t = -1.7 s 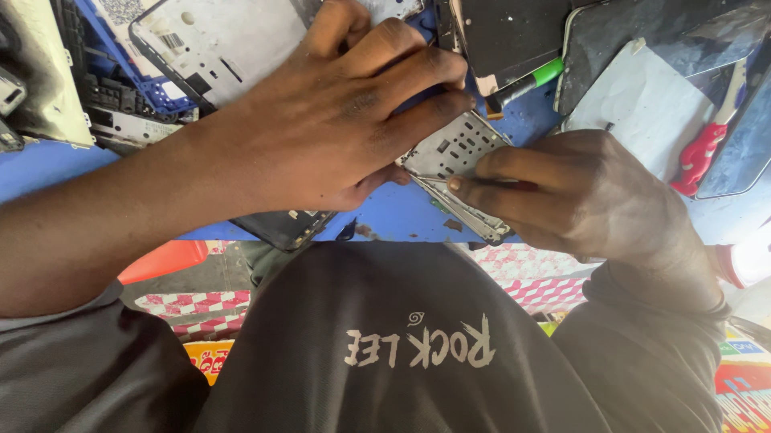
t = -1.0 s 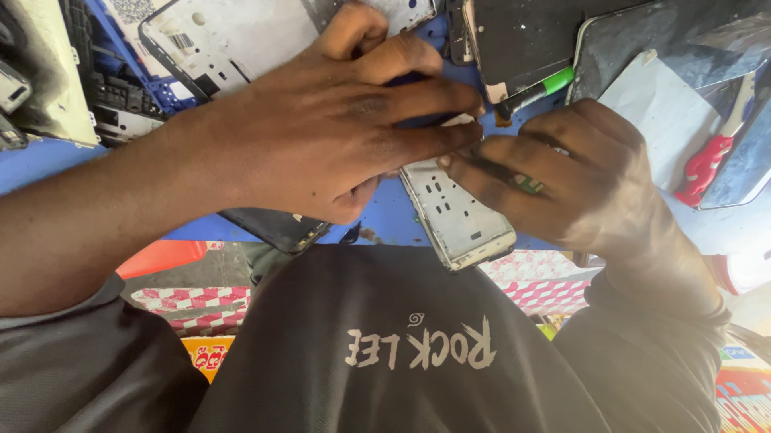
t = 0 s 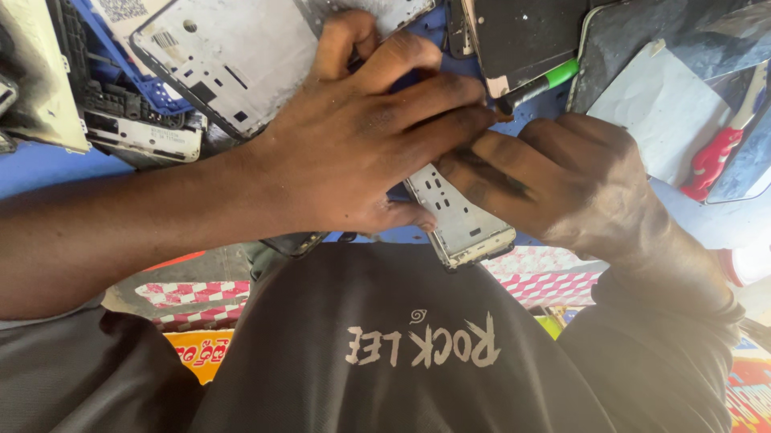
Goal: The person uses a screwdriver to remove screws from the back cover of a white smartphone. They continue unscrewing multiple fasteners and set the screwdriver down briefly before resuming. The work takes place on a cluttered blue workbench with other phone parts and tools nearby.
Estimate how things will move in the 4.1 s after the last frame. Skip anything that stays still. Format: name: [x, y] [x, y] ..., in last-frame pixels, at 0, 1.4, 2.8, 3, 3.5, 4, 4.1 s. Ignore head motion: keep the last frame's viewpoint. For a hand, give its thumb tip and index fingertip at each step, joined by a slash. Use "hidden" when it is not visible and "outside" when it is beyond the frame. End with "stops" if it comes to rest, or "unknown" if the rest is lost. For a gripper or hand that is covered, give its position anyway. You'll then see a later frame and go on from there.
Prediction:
left hand: [413, 225]/[477, 114] [419, 220]/[476, 122] [422, 213]/[478, 118] stops

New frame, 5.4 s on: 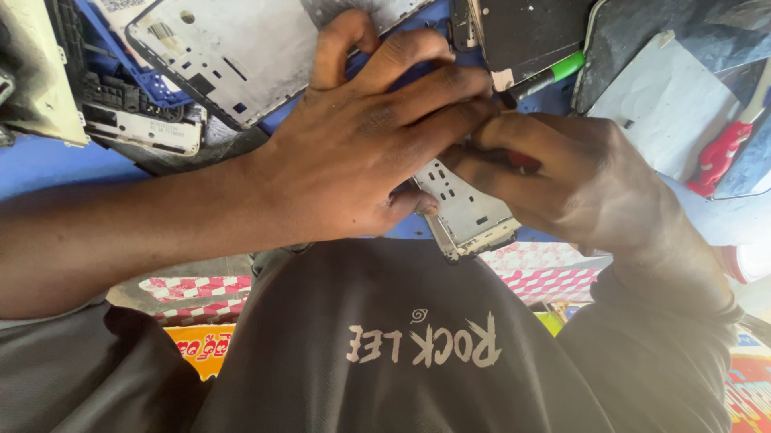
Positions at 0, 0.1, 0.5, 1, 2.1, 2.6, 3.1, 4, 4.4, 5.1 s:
red and black screwdriver: [520, 161] [521, 158] [520, 162] [521, 159] [507, 192] [524, 174] [522, 174] [521, 180] [519, 176] [524, 189]
right hand: [494, 176]/[454, 155] [493, 168]/[452, 151] [484, 171]/[453, 159] [494, 174]/[450, 157] [487, 182]/[451, 156] [494, 176]/[458, 156] [487, 176]/[451, 157] [483, 176]/[451, 161] [476, 171]/[452, 160] [497, 193]/[452, 173]

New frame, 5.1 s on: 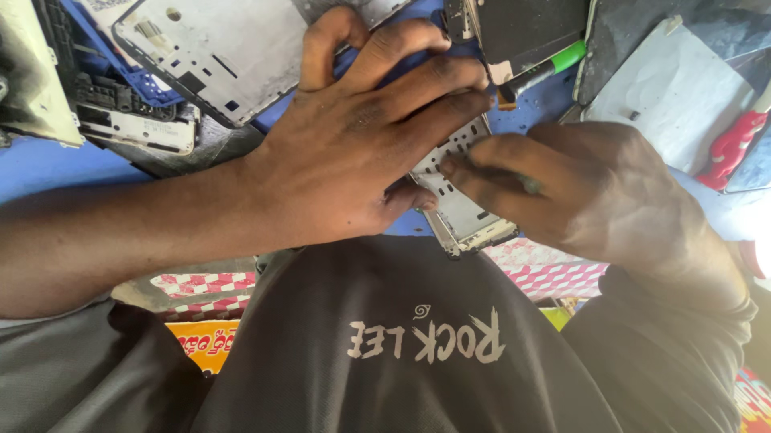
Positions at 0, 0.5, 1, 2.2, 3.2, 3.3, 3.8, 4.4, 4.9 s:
white smartphone with exposed metal plate: [455, 188] [454, 184] [454, 180] [450, 183] [455, 175] [450, 182] [456, 170] [465, 134] [474, 158]
red and black screwdriver: [525, 184] [519, 178] [517, 168] [515, 182] [524, 195] [511, 198] [515, 204] [525, 198] [533, 193]
left hand: [419, 190]/[477, 103] [422, 200]/[480, 97] [422, 198]/[480, 87] [420, 196]/[482, 86] [424, 198]/[470, 93] [423, 196]/[470, 93] [426, 200]/[468, 95] [432, 188]/[468, 93] [430, 198]/[456, 96]
right hand: [498, 188]/[451, 168] [490, 199]/[443, 165] [492, 178]/[438, 160] [490, 178]/[448, 156] [492, 187]/[455, 162] [486, 180]/[448, 157] [491, 182]/[456, 164] [462, 186]/[442, 154] [518, 200]/[480, 177]

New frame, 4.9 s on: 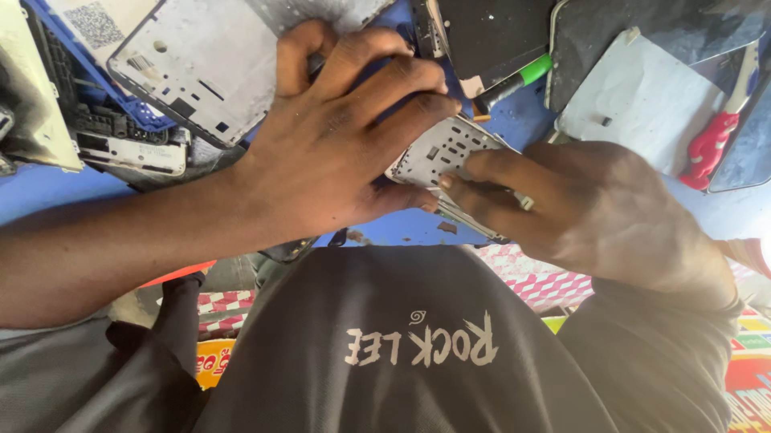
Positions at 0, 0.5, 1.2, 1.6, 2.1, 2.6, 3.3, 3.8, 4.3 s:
red and black screwdriver: [520, 200] [561, 126] [619, 212] [566, 219] [608, 226] [609, 229] [596, 234] [596, 237] [567, 245]
left hand: [420, 209]/[438, 110] [392, 201]/[417, 95] [387, 208]/[430, 99] [390, 207]/[419, 98] [402, 207]/[412, 103] [399, 168]/[422, 165] [410, 190]/[430, 185] [407, 182]/[427, 177] [407, 182]/[430, 174]
right hand: [507, 207]/[467, 186] [587, 136]/[568, 122] [532, 239]/[518, 199] [499, 226]/[484, 207] [516, 228]/[503, 216] [513, 238]/[505, 215] [495, 232]/[490, 213] [494, 227]/[494, 218] [474, 231]/[477, 217]

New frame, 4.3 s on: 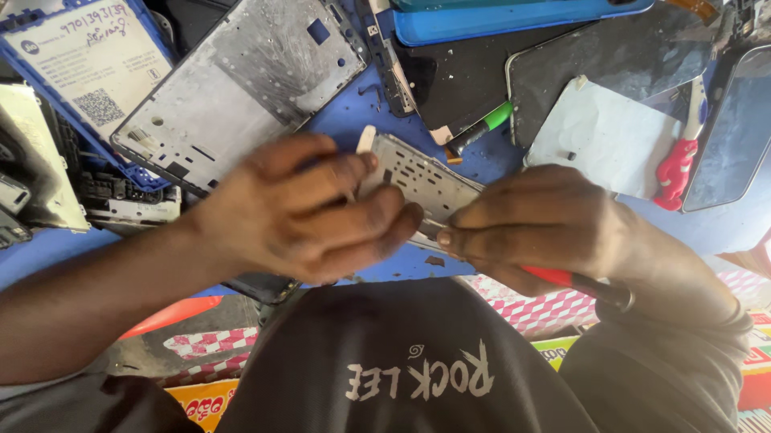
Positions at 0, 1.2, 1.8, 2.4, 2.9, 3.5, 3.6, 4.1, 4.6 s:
white smartphone with exposed metal plate: [438, 198] [435, 184] stops
red and black screwdriver: [548, 273] [525, 260] [525, 258] [529, 257] [521, 272] [519, 282] [522, 284] [518, 277] [518, 273]
left hand: [391, 220]/[410, 212] [365, 211]/[370, 209] [367, 215]/[373, 208] [368, 214]/[376, 206] [364, 214]/[376, 204] [365, 218]/[378, 205] stops
right hand: [460, 263]/[460, 250] [454, 255]/[448, 241] [457, 254]/[447, 239] [464, 251]/[458, 239] [450, 253]/[452, 244] [453, 255]/[457, 244] [454, 260]/[458, 249] [449, 257]/[453, 246] [453, 252]/[455, 243]

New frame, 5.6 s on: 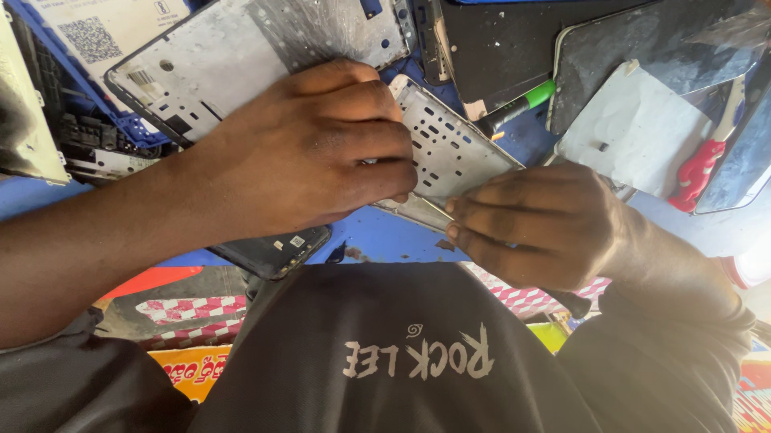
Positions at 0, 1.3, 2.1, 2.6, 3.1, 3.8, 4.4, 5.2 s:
right hand: [458, 237]/[468, 231] [462, 239]/[472, 233] [462, 234]/[472, 229] [463, 229]/[472, 227] [459, 227]/[466, 224] [460, 221]/[464, 221] [455, 222]/[461, 220] [461, 223]/[468, 225]

